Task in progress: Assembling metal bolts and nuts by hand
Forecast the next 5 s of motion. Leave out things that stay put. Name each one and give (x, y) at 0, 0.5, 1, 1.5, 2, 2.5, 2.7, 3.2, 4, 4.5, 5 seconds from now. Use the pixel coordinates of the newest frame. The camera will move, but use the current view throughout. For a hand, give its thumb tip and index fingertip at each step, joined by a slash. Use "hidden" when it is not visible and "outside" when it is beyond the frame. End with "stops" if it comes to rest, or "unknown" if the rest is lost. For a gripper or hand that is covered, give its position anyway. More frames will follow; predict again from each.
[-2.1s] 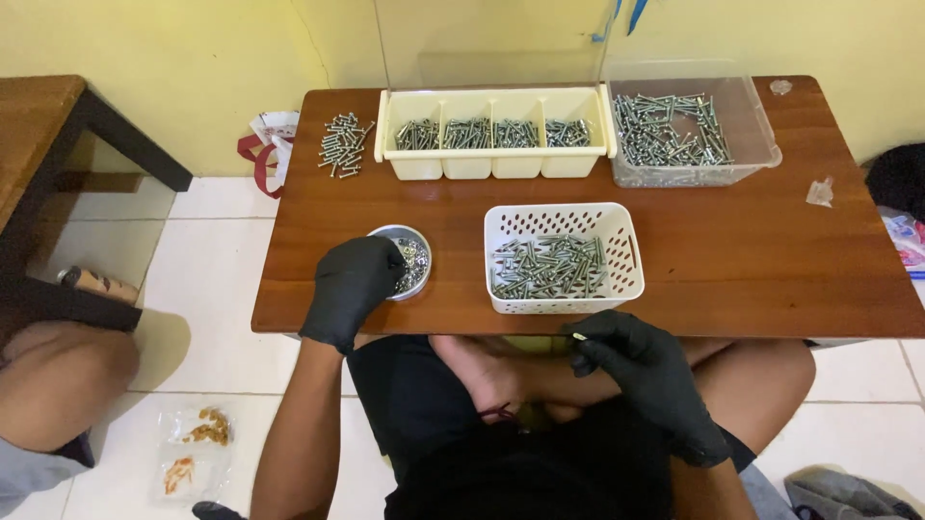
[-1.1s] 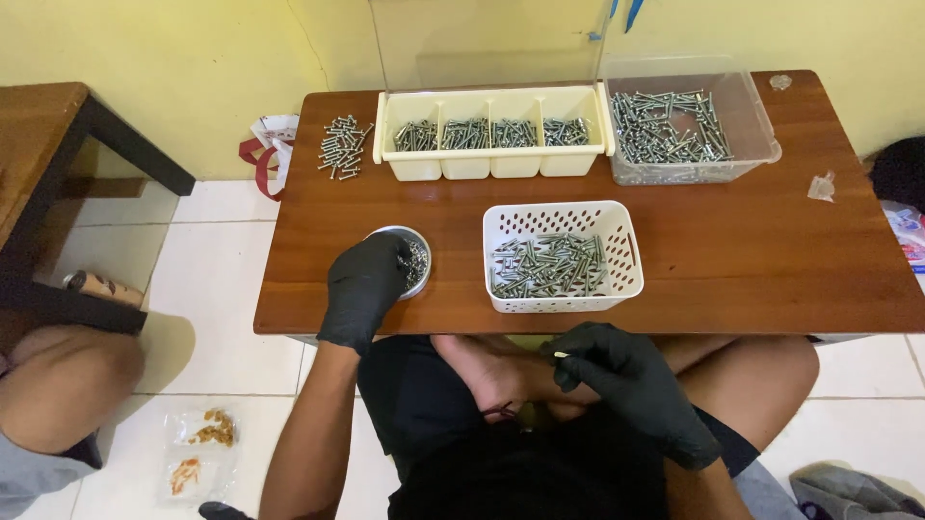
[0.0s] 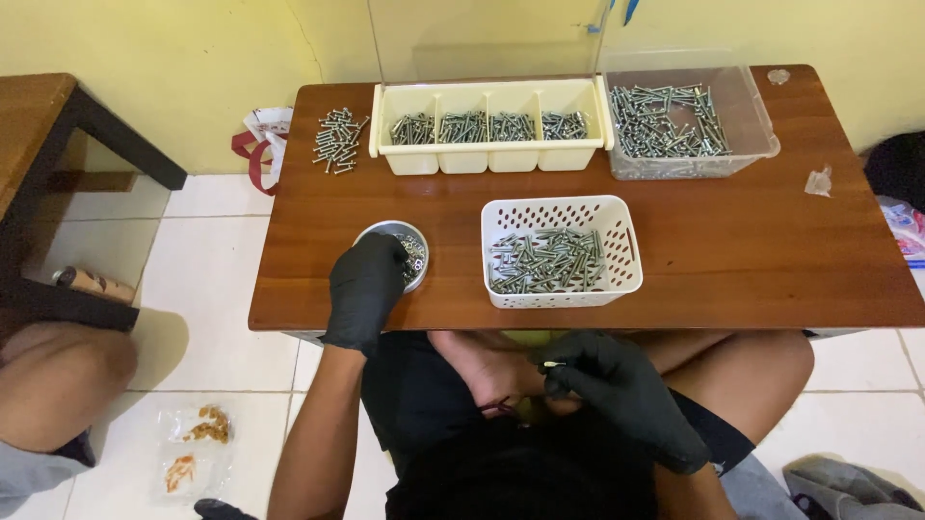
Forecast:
silver bolt: (552, 364) (546, 368) (544, 368) (539, 370) (498, 320) (473, 311) (473, 312) (471, 310) (480, 296) (484, 236) (496, 194)
small silver nut: hidden hidden hidden hidden (434, 276) (464, 306) (462, 305) (462, 306) (471, 296) (478, 237) (484, 195)
left hand: (405, 274)/(407, 269) (396, 273)/(400, 267) (380, 260)/(385, 248) (398, 266)/(396, 256) (427, 271)/(425, 266) (458, 300)/(454, 296) (456, 299)/(450, 296) (459, 298)/(450, 298) (474, 287)/(468, 284) (471, 230)/(472, 229) (476, 186)/(474, 190)
right hand: (552, 371)/(547, 365) (545, 377)/(538, 364) (545, 377)/(537, 363) (541, 378)/(534, 367) (502, 337)/(500, 316) (475, 320)/(472, 307) (478, 319)/(471, 307) (479, 313)/(475, 306) (495, 296)/(487, 294) (502, 245)/(504, 226) (492, 200)/(500, 183)

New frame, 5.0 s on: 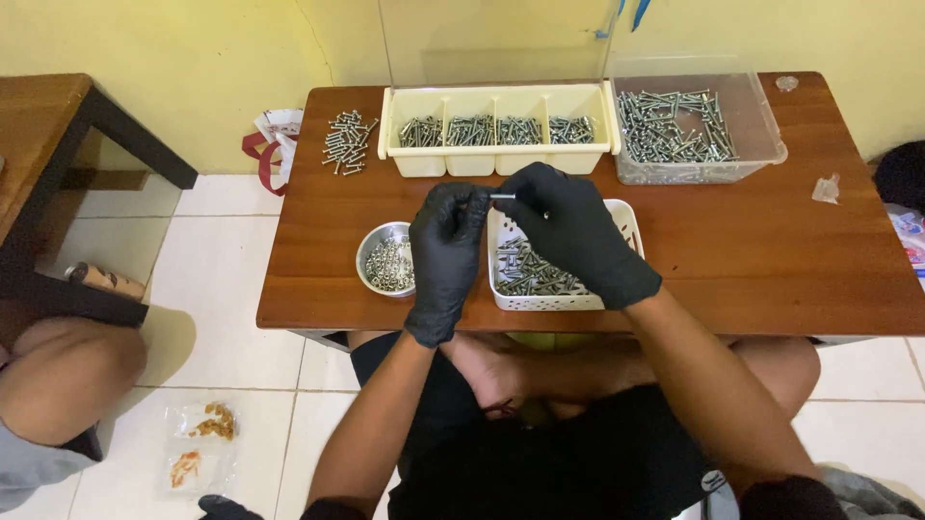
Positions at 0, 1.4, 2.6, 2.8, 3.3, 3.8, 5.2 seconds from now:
silver bolt: (502, 196) (574, 116) (587, 105) (586, 110) (581, 111) (578, 106) (633, 78)
small silver nut: (490, 196) (573, 112) (587, 102) (586, 107) (582, 108) (579, 103) hidden
left hand: (483, 188)/(480, 192) (487, 100)/(488, 84) (498, 112)/(491, 99) (530, 114)/(525, 104) (544, 114)/(542, 102) (577, 114)/(570, 111) (577, 127)/(567, 127)
right hand: (498, 202)/(507, 185) (580, 123)/(567, 115) (589, 112)/(587, 108) (591, 112)/(587, 108) (583, 122)/(576, 109) (584, 116)/(581, 97) (628, 88)/(636, 64)

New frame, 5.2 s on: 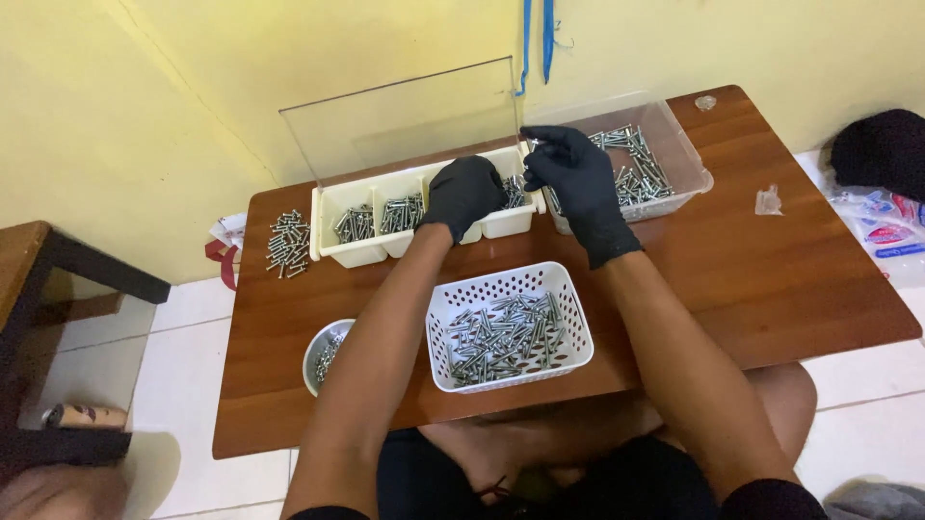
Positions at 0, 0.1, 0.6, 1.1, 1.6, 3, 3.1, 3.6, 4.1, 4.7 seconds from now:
silver bolt: (532, 144) (534, 147) (512, 169) (511, 170) (511, 168) hidden hidden hidden hidden hidden
left hand: (502, 188)/(495, 188) (507, 184)/(502, 186) (507, 176)/(501, 169) (510, 174)/(505, 169) (501, 179)/(504, 170) (277, 380)/(246, 350) (277, 377)/(243, 348) (282, 327)/(243, 303) (269, 316)/(240, 291) (258, 380)/(225, 348)
right hand: (528, 155)/(532, 130) (525, 160)/(527, 134) (518, 179)/(511, 156) (516, 182)/(510, 158) (516, 179)/(511, 160) (634, 346)/(620, 301) (660, 338)/(654, 289) (607, 331)/(618, 269) (625, 285)/(632, 233) (711, 286)/(728, 241)

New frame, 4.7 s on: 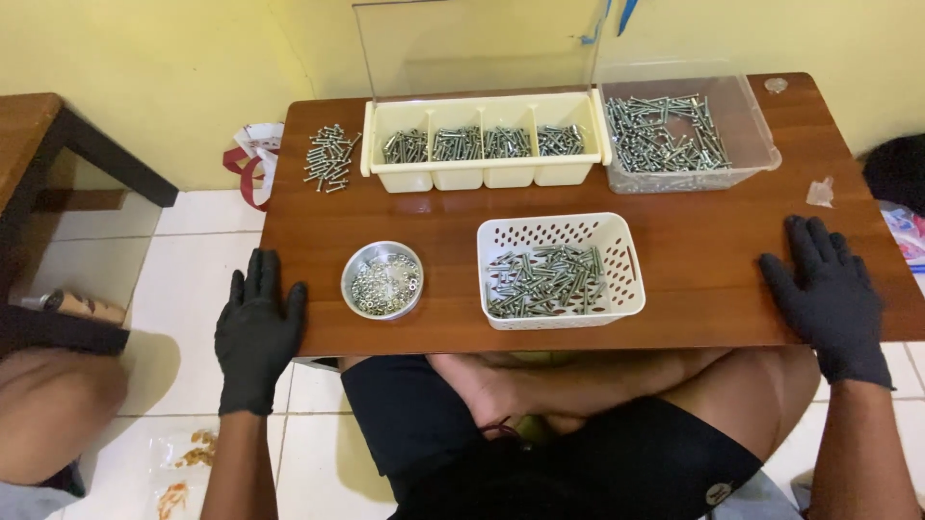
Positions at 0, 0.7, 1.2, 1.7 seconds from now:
left hand: (301, 288)/(268, 252) (334, 246)/(297, 211) (333, 251)/(302, 215) (304, 268)/(309, 262)
right hand: (767, 262)/(791, 221) (754, 224)/(782, 189) (763, 264)/(777, 227) (736, 312)/(727, 296)

